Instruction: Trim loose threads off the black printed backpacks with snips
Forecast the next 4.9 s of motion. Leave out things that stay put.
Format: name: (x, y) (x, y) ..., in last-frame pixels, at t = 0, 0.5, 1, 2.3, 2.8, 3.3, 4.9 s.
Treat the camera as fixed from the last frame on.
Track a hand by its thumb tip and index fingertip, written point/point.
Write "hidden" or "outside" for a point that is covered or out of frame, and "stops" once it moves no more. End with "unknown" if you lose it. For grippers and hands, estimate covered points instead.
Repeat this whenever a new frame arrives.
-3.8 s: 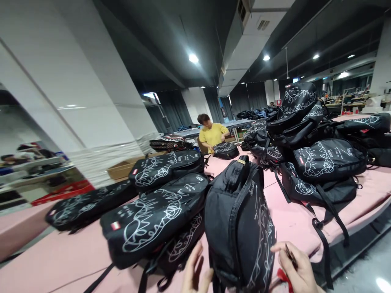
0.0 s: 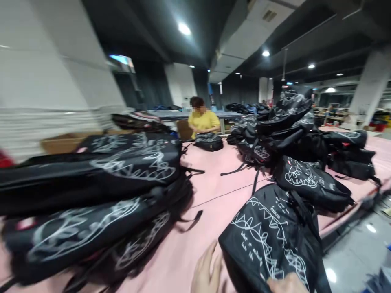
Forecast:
black backpack with white print: (275, 240) (241, 276) outside outside outside outside (228, 289)
red-handled thread snips: hidden hidden outside (260, 237) (289, 250) hidden outside

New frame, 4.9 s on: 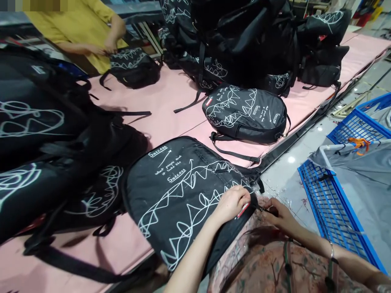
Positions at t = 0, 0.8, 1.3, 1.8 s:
red-handled thread snips: (270, 209) (263, 208) (259, 216) (253, 229)
left hand: (246, 198)/(248, 203) (246, 197)/(246, 201) (229, 217)/(234, 208) (233, 222)/(236, 221)
right hand: (263, 214)/(264, 211) (258, 211)/(258, 209) (263, 215)/(262, 222) (252, 224)/(251, 235)

